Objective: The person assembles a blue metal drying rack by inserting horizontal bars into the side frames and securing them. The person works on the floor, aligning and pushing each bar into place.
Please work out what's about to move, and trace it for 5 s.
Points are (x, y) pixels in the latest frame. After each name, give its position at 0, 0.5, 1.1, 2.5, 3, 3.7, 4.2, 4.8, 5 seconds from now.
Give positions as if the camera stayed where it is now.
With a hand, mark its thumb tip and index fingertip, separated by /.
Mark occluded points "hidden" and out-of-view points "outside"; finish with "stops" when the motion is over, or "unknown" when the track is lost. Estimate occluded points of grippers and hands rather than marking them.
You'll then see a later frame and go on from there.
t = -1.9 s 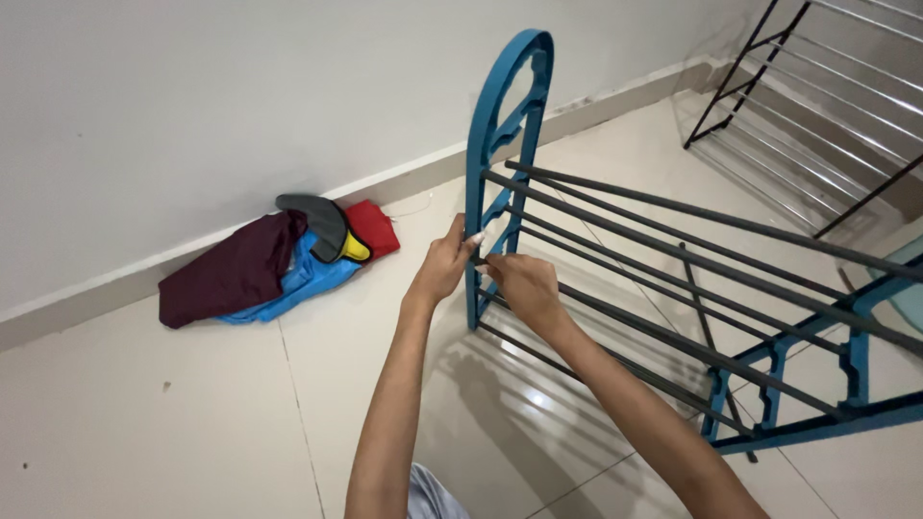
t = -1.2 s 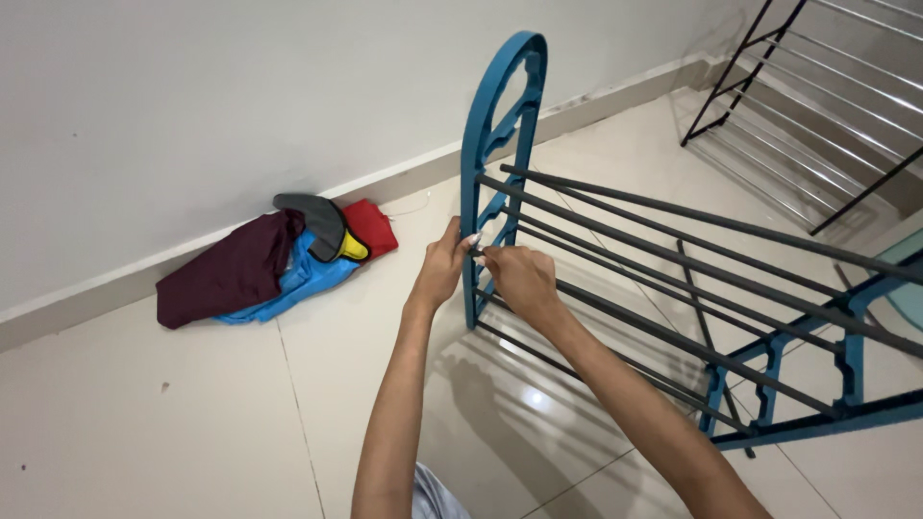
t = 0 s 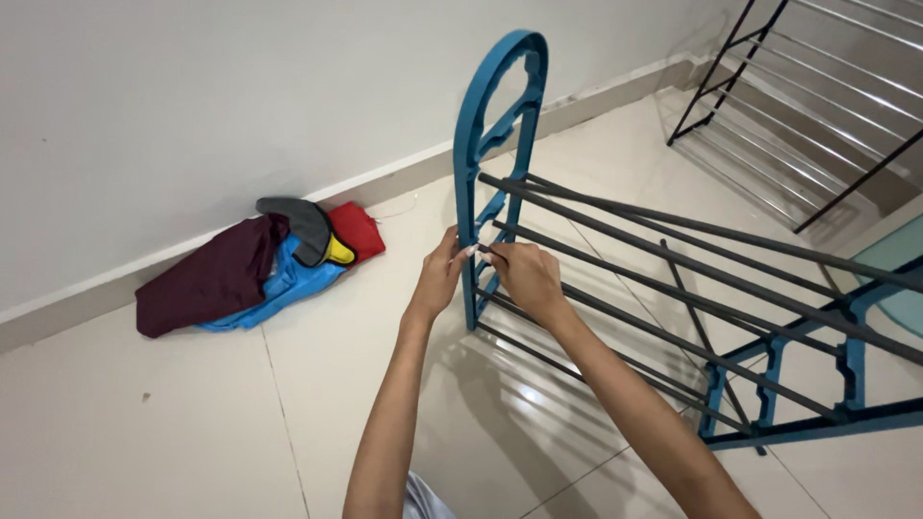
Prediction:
blue rack with dark bars: (663, 288) (659, 282) (653, 295) (645, 280) (642, 293) (606, 342) (606, 341) (599, 337) (598, 337)
left hand: (470, 248)/(466, 225) (469, 266)/(470, 251) (466, 281)/(462, 267) (469, 285)/(468, 274) (471, 289)/(462, 277) (473, 309)/(466, 319) (464, 310)/(460, 322) stops
right hand: (488, 256)/(490, 256) (510, 309)/(496, 290) (498, 302)/(488, 290) (499, 311)/(491, 294) (495, 318)/(501, 328) (490, 321)/(494, 330) (490, 355)/(485, 348) (494, 363)/(486, 354) (494, 364)/(484, 348)

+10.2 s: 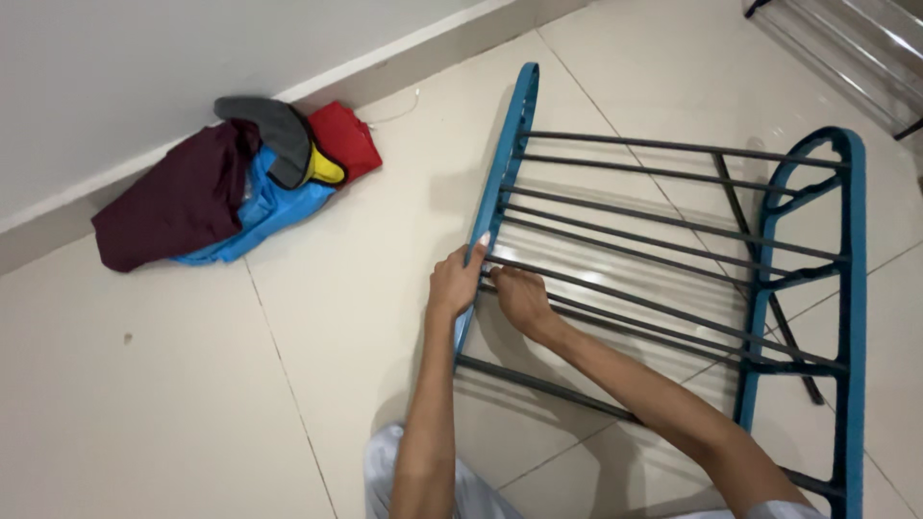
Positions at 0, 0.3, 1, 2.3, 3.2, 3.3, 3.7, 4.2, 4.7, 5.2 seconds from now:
blue rack with dark bars: (645, 280) (646, 281) (649, 279) (733, 199) (737, 220) (730, 223) (746, 308) (734, 289) (729, 291) (722, 287)
left hand: (484, 239)/(473, 245) (490, 241)/(477, 253) (488, 241)/(474, 204) (485, 114)/(471, 106) (450, 193)/(404, 130) (445, 202)/(400, 133) (445, 213)/(434, 177) (442, 209)/(445, 194) stops
right hand: (503, 282)/(498, 281) (496, 283)/(487, 276) (531, 275)/(519, 264) (677, 170)/(690, 179) (548, 235)/(533, 218) (543, 253)/(529, 233) (490, 280)/(471, 248) (479, 255)/(472, 240) (475, 260)/(474, 249) (476, 255)/(474, 248)

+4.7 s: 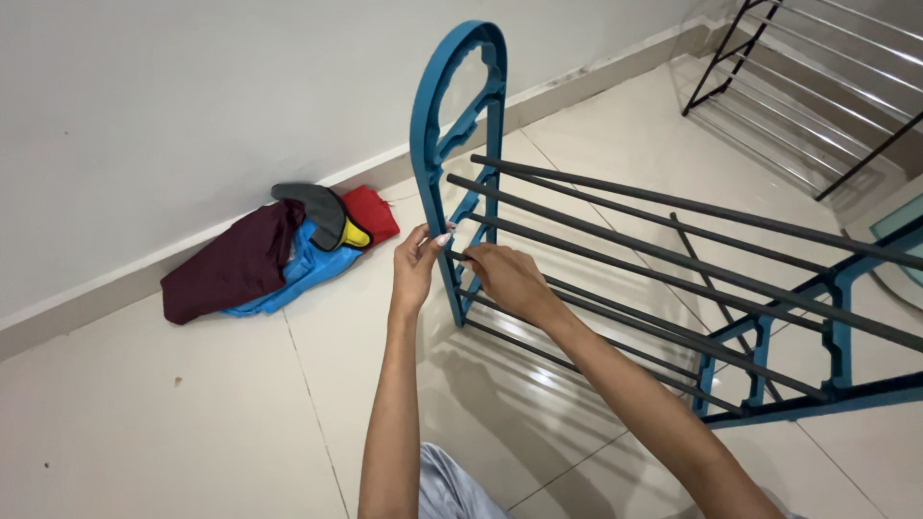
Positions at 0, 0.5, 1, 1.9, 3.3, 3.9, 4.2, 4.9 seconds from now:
left hand: (446, 235)/(450, 226) (446, 236)/(450, 230) (454, 237)/(447, 236) (458, 222)/(459, 200) (457, 224)/(461, 200) (455, 227)/(461, 202) (456, 228)/(463, 199) (464, 225)/(459, 207)
right hand: (467, 262)/(467, 258) (468, 260)/(467, 259) (471, 259)/(462, 256) (492, 226)/(485, 205) (501, 222)/(483, 209) (496, 215)/(486, 206) (504, 217)/(503, 212) (496, 219)/(496, 211)

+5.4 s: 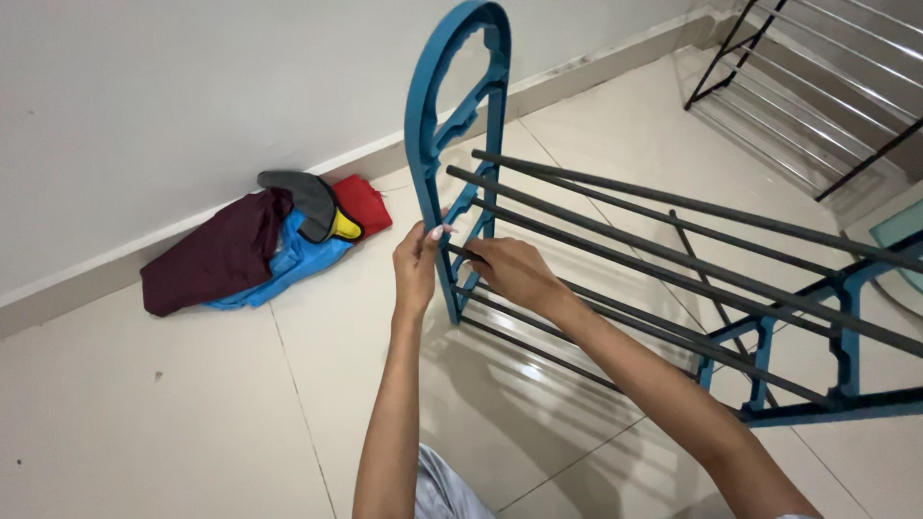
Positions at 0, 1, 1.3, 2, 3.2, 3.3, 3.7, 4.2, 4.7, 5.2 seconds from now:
blue rack with dark bars: (649, 268) (648, 269) (653, 264) (646, 267) (652, 265) (652, 267) (649, 269) (671, 280) (669, 281) (659, 320)
left hand: (437, 226)/(448, 220) (441, 230)/(450, 228) (439, 226)/(445, 211) (458, 217)/(451, 193) (459, 238)/(462, 188) (459, 238)/(462, 188) (462, 226)/(458, 190) (461, 144)/(418, 112) (434, 91)/(440, 57) (443, 93)/(449, 64)
right hand: (469, 263)/(460, 249) (461, 259)/(463, 256) (462, 261)/(468, 254) (476, 264)/(468, 250) (488, 202)/(488, 198) (489, 206)/(495, 213) (491, 212)/(492, 205) (493, 212)/(481, 204) (508, 183)/(508, 156) (504, 182)/(504, 172)

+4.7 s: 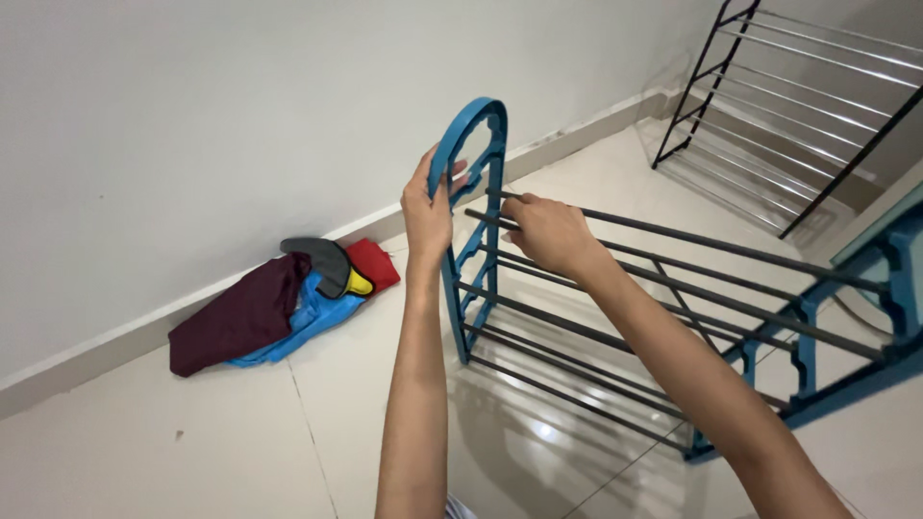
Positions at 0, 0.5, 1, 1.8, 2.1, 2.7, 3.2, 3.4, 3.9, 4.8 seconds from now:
blue rack with dark bars: (649, 310) (646, 345) (645, 341) (644, 345) (643, 344) (639, 341) stops
left hand: (444, 166)/(448, 141) (451, 167)/(455, 145) (446, 195)/(456, 190) (434, 192)/(447, 192) (433, 193)/(446, 190) (436, 195)/(449, 192) (438, 194)/(450, 193) (439, 196)/(452, 195) (429, 196)/(437, 187) (441, 199)/(455, 193)
right hand: (507, 236)/(505, 214) (503, 236)/(502, 228) (498, 228)/(500, 215) (470, 226)/(475, 227) (473, 230)/(471, 226) (485, 241)/(478, 242) (469, 260)/(465, 257) (469, 241)/(467, 243) (476, 239)/(472, 240) (469, 233)/(472, 236)

